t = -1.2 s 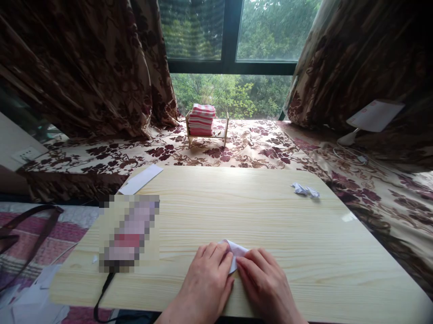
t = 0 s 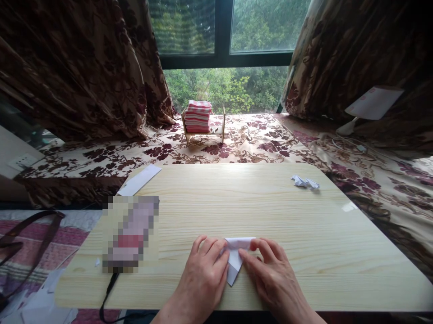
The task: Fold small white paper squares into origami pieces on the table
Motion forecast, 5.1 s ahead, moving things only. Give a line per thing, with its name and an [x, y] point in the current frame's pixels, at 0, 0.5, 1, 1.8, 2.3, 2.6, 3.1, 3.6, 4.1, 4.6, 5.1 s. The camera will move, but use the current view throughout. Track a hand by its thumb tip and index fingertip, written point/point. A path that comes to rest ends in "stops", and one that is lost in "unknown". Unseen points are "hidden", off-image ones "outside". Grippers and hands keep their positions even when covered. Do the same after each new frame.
left hand: [226, 263]/[234, 256] [227, 263]/[235, 254] [227, 263]/[235, 254] [227, 266]/[237, 253] [226, 266]/[235, 247] [226, 263]/[236, 247] [228, 264]/[236, 249] [227, 264]/[235, 250] [227, 264]/[235, 250] [234, 258]/[243, 246] [227, 250]/[236, 242]

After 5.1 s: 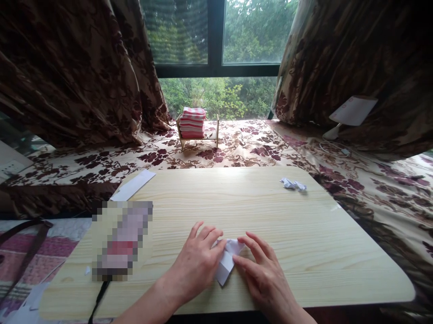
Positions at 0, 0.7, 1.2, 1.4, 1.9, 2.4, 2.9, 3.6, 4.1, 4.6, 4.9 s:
folded white origami paper: [227, 259] [230, 255] [231, 252] [233, 251] [230, 271] [222, 266] [228, 263] [231, 266] [228, 265] [224, 267] [228, 275]
left hand: [219, 251]/[228, 243] [225, 261]/[233, 246] [225, 259]/[234, 244] [225, 259]/[233, 244] [209, 254]/[216, 247] [225, 245]/[229, 248] [223, 250]/[231, 255] [218, 250]/[220, 276] [221, 248]/[223, 259] [220, 249]/[220, 262] [224, 256]/[224, 273]
right hand: [249, 263]/[233, 259] [246, 252]/[227, 241] [241, 246]/[230, 243] [249, 248]/[237, 241] [240, 245]/[237, 236] [237, 243]/[234, 242] [230, 246]/[233, 260] [231, 243]/[232, 257] [231, 244]/[232, 264] [230, 250]/[227, 267] [223, 250]/[224, 262]

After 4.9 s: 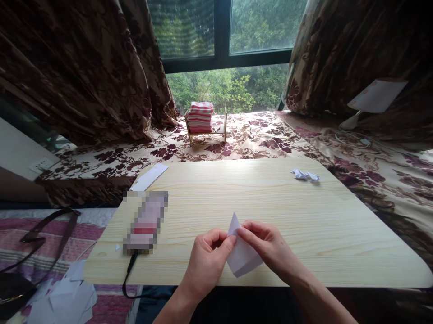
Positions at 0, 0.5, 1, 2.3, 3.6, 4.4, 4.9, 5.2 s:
folded white origami paper: [242, 250] [253, 241] [238, 236] [230, 226] [232, 225] [235, 214] stops
left hand: [237, 234]/[238, 249] [220, 235]/[221, 252] [229, 220]/[228, 232] [227, 212]/[225, 219] [228, 211]/[226, 219] [231, 206]/[233, 211] [234, 209]/[237, 212] [235, 209]/[235, 213]
right hand: [236, 228]/[237, 241] [244, 214]/[245, 225] [235, 218]/[232, 220] [233, 214]/[228, 213] [235, 214]/[225, 214] [241, 202]/[234, 208] [240, 205]/[236, 209] [240, 207]/[237, 211]

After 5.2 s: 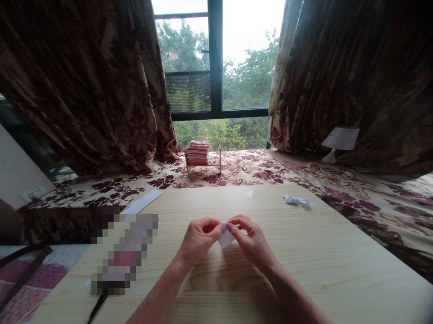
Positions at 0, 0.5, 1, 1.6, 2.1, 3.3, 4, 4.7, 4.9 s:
folded white origami paper: [225, 235] [225, 238] [224, 234] [230, 235] [237, 232] [225, 243] [231, 237] [232, 264] [234, 268]
left hand: [223, 226]/[225, 232] [223, 227]/[224, 234] [220, 223]/[221, 229] [227, 228]/[228, 238] [223, 226]/[220, 238] [222, 222]/[222, 230] [225, 226]/[224, 231] [215, 266]/[214, 279] [223, 278]/[234, 272]
right hand: [228, 225]/[226, 230] [226, 225]/[226, 232] [234, 218]/[230, 222] [227, 222]/[228, 230] [237, 216]/[235, 224] [227, 227]/[227, 236] [231, 223]/[229, 230] [231, 247]/[231, 251] [233, 250]/[232, 256]

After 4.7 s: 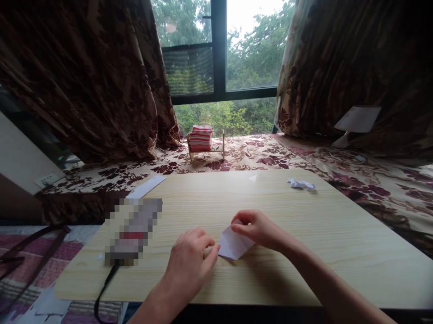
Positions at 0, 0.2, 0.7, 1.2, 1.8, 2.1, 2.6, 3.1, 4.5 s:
left hand: [217, 245]/[216, 256] [225, 256]/[235, 251] [223, 255]/[232, 247] [223, 257]/[232, 248] [223, 256]/[231, 246] [221, 257]/[230, 246] [223, 257]/[231, 246] stops
right hand: [233, 228]/[233, 232] [235, 231]/[234, 236] [235, 239]/[235, 247] [238, 245]/[233, 249] [234, 246]/[233, 253] [234, 248]/[233, 254] [235, 247]/[235, 255] [242, 253]/[233, 253] [246, 249]/[237, 249]

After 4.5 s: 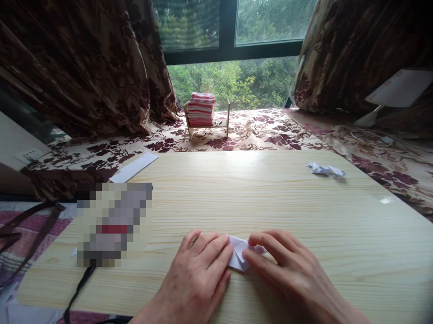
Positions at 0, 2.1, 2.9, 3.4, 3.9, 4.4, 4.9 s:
folded white origami paper: [238, 253] [242, 249] [240, 251] [243, 252] [237, 256] [238, 191] [234, 201]
left hand: [229, 266]/[238, 249] [231, 262]/[239, 246] [230, 265]/[243, 247] [229, 269]/[241, 253] [224, 255]/[229, 253] [234, 196]/[235, 200] [229, 196]/[225, 209]
right hand: [259, 261]/[245, 256] [277, 261]/[255, 254] [254, 258]/[242, 248] [262, 249]/[259, 241] [246, 257]/[244, 245] [240, 184]/[237, 192] [234, 195]/[235, 201]

